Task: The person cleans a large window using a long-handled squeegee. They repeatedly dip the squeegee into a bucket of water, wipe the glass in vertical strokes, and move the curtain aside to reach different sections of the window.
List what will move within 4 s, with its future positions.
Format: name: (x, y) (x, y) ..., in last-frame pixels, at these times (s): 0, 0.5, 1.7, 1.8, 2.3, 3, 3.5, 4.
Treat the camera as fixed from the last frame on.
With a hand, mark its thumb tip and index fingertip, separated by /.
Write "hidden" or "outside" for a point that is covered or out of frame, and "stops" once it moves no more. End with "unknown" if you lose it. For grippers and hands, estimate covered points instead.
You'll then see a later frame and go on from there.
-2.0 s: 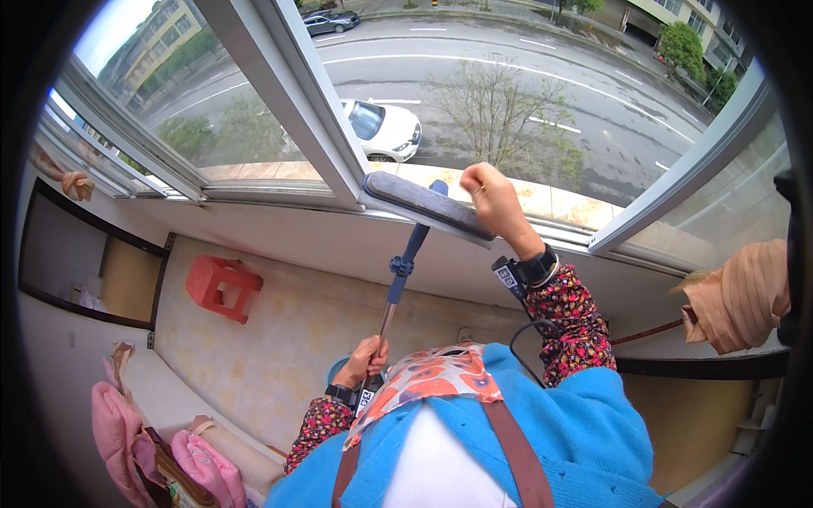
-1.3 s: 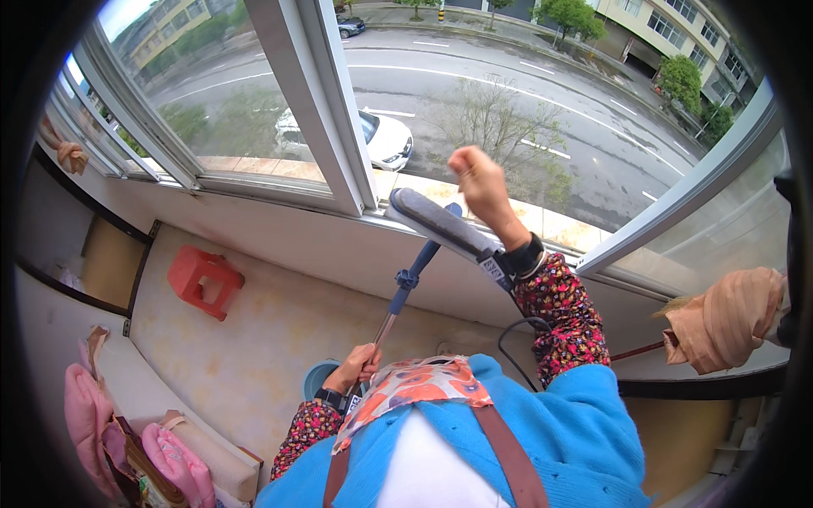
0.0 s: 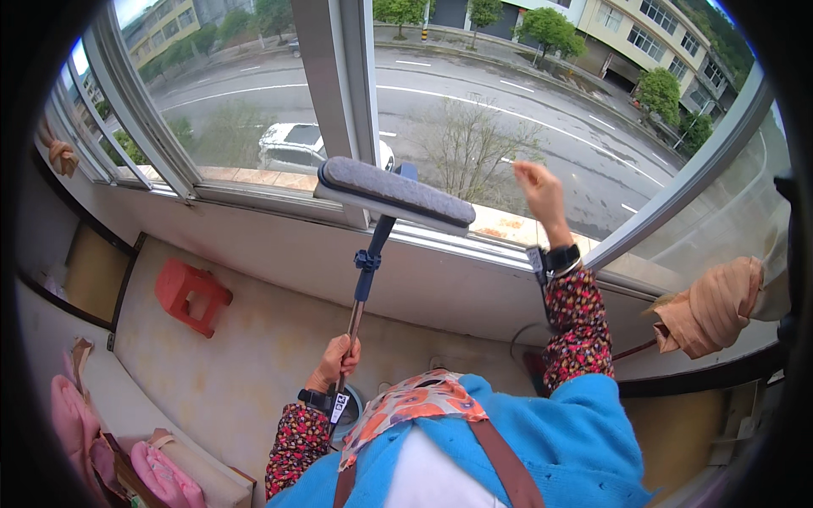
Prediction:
long-handled squeegee: (367, 262) (489, 109) (366, 378) (382, 397) (370, 431) (372, 434) (350, 445) (321, 459)
left hand: (345, 334)/(353, 354) (449, 170)/(453, 206) (334, 383)/(345, 380) (349, 410)/(354, 409) (337, 491)/(344, 490) (339, 485)/(346, 483) (324, 446)/(331, 444) (357, 455)/(363, 451)
right hand: (518, 171)/(518, 163) (515, 301)/(527, 288) (507, 432)/(518, 427) (512, 438)/(524, 433) (442, 446)/(433, 434) (417, 447)/(407, 436) (380, 431)/(373, 421) (414, 447)/(411, 438)

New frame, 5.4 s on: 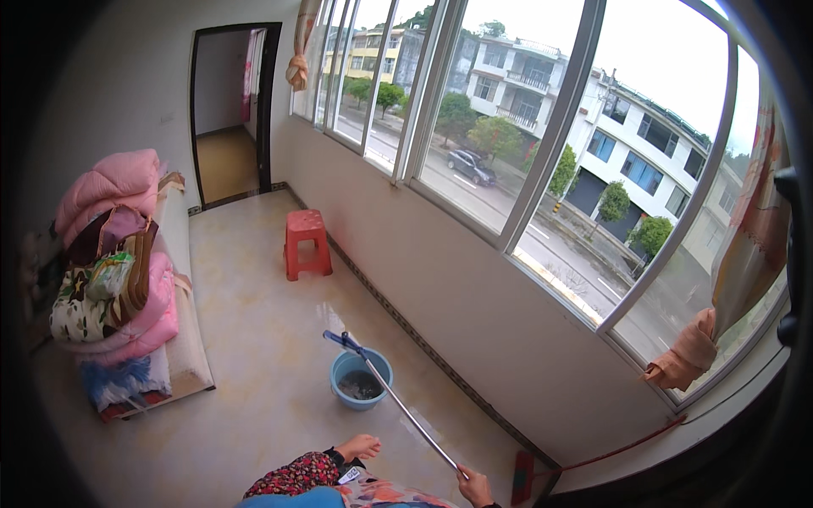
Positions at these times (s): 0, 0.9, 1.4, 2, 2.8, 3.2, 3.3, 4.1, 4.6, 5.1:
long-handled squeegee: (396, 400) (408, 444) (460, 377) (620, 250) (645, 154) (664, 138) (667, 133) (696, 91) (696, 91) (694, 81)
left hand: (378, 439)/(380, 445) (365, 440)/(368, 448) (425, 474)/(424, 475) (555, 413)/(556, 416) (629, 207)/(626, 215) (656, 171)/(659, 178) (655, 170)/(660, 172) (574, 247)/(578, 252) (590, 265)/(593, 268) (600, 274)/(602, 272)
right hand: (457, 473)/(460, 469) (438, 489)/(437, 493) (464, 501)/(458, 505) (599, 331)/(592, 322) (557, 314)/(553, 313) (595, 281)/(593, 279) (610, 264)/(610, 262) (688, 139)/(685, 142) (683, 142)/(679, 150) (676, 130)/(674, 139)

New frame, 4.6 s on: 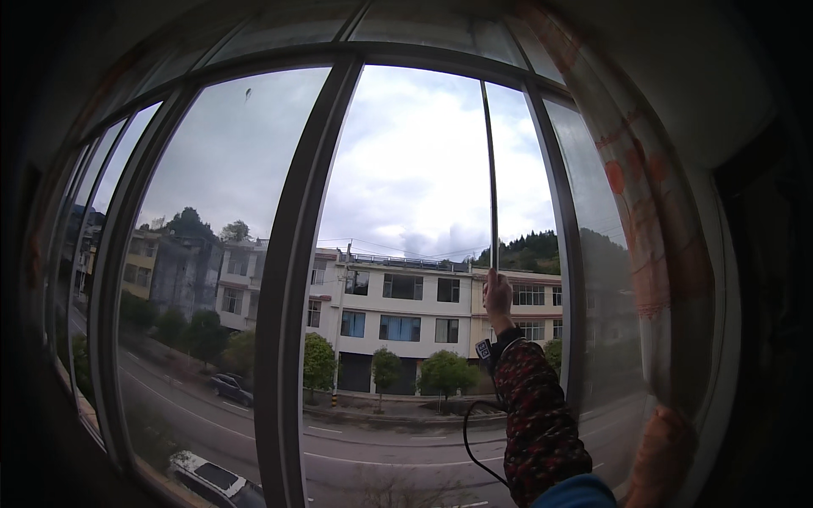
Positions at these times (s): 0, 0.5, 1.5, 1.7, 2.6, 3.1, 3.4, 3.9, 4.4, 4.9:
long-handled squeegee: (492, 184) (483, 174) (489, 191) (487, 212) (484, 214) (456, 256) (454, 188) (421, 264) (409, 187) (390, 264)
left hand: outside outside/(468, 505) outside outside outside (445, 464)/(438, 451) (417, 395)/(408, 377) (426, 450)/(421, 439) (383, 431)/(375, 414) (373, 446)/(367, 433)
right hand: (490, 268)/(487, 282) (472, 259)/(471, 273) (476, 331)/(476, 339) (468, 378)/(469, 386) (468, 379)/(469, 384) (430, 474)/(434, 472) (443, 325)/(444, 331) (411, 504)/(418, 505) (406, 324)/(410, 331) (396, 493)/(403, 493)

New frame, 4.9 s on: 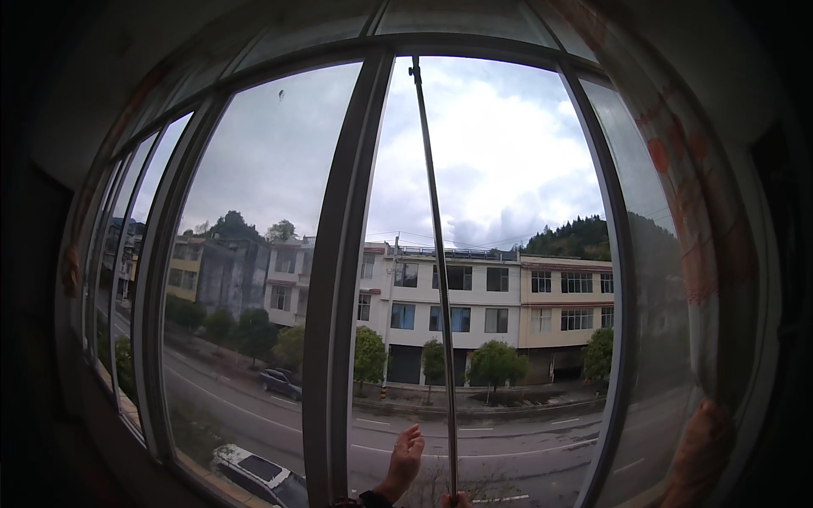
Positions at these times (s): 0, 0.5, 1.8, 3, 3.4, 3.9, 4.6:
long-handled squeegee: (440, 254) (438, 182) (474, 198) (529, 239) (538, 159) (541, 209) (520, 200)
left hand: (420, 438)/(416, 426) (412, 444)/(409, 435) (411, 479)/(412, 475) (531, 407)/(523, 391) (548, 256)/(535, 234) (543, 372)/(539, 357) (532, 351)/(530, 349)
right hand: (441, 485)/(447, 486) (443, 327)/(447, 334) (476, 381)/(479, 387) (510, 453)/(512, 454) (536, 272)/(537, 270) (526, 386)/(535, 378) (514, 382)/(527, 373)

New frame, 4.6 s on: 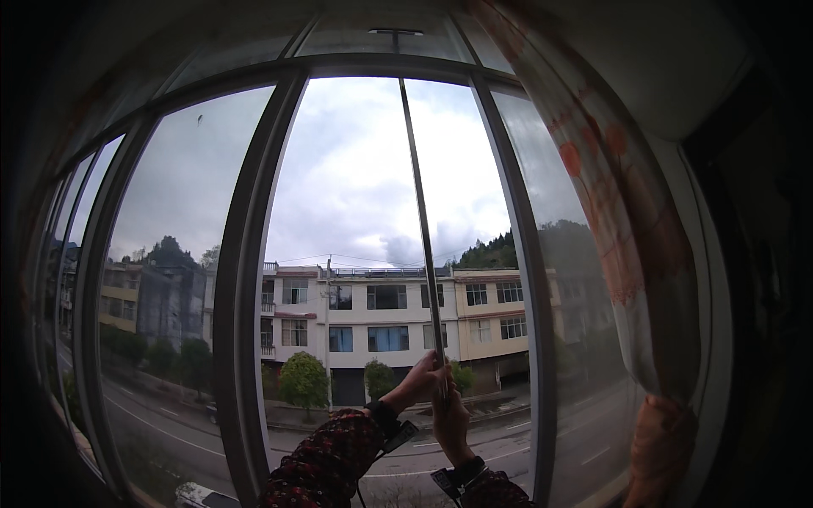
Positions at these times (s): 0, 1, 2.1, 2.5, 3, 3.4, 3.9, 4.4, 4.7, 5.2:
long-handled squeegee: (423, 216) (362, 205) (345, 253) (360, 259) (439, 262) (446, 239) (453, 254) (422, 231) (394, 202) (373, 259)
left hand: (448, 365)/(446, 364) (385, 347)/(382, 345) (384, 440)/(379, 438) (408, 460)/(402, 457) (456, 470)/(448, 462) (461, 400)/(455, 394) (467, 444)/(461, 438) (441, 384)/(441, 376) (418, 348)/(415, 347) (401, 463)/(398, 454)
right hand: (433, 398)/(446, 388) (370, 377)/(379, 381) (371, 463)/(379, 462) (396, 482)/(404, 481) (436, 485)/(445, 488) (441, 426)/(449, 428) (447, 462)/(456, 465) (428, 413)/(434, 410) (406, 379)/(413, 378) (388, 480)/(394, 480)

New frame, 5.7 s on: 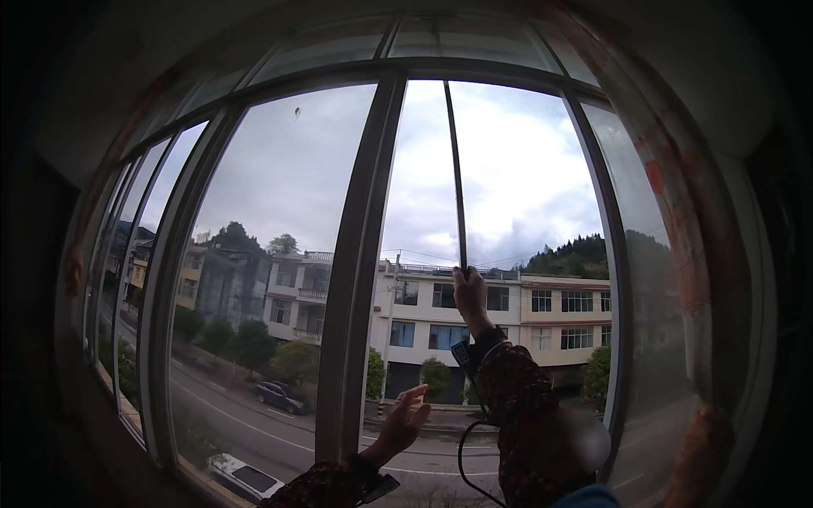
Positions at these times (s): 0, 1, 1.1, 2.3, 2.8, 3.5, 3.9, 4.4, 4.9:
long-handled squeegee: (457, 171) (515, 196) (519, 198) (541, 360) (539, 453) outside hidden hidden hidden
left hand: (429, 406)/(425, 385) (451, 462)/(445, 441) (450, 464)/(445, 445) outside/(549, 507) outside unknown
right hand: (455, 273)/(457, 280) (520, 323)/(522, 333) (521, 319)/(523, 329) outside unknown

